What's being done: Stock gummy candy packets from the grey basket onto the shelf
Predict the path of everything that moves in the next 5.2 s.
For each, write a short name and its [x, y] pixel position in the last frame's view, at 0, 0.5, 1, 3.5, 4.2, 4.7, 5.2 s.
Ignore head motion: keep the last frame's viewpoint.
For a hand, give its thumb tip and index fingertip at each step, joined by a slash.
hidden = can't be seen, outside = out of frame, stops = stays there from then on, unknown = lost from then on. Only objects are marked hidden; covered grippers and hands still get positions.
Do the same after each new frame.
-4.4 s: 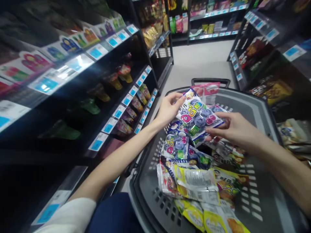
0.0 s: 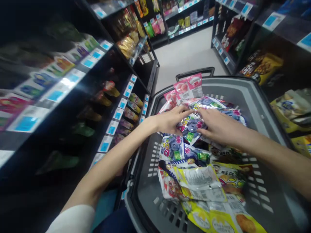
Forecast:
blueberry gummy packet: [191, 125] [192, 125] [182, 100] outside hidden hidden hidden
left hand: [179, 129]/[194, 111] [184, 124]/[201, 114] [164, 82]/[171, 80] outside [37, 79]/[30, 78] [1, 42]/[16, 35] [192, 126]/[211, 110]
right hand: [197, 128]/[195, 115] [204, 133]/[207, 129] [189, 121]/[191, 115] unknown

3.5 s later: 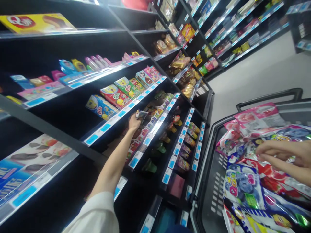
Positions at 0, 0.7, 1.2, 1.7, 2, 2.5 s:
blueberry gummy packets: [289, 135] [289, 135] [289, 135] [289, 135] [289, 135] [304, 162]
left hand: [142, 119]/[140, 114] [151, 121]/[149, 121] [149, 111]/[153, 107] [274, 165]/[309, 146] [275, 160]/[303, 159] [275, 146]/[291, 150]

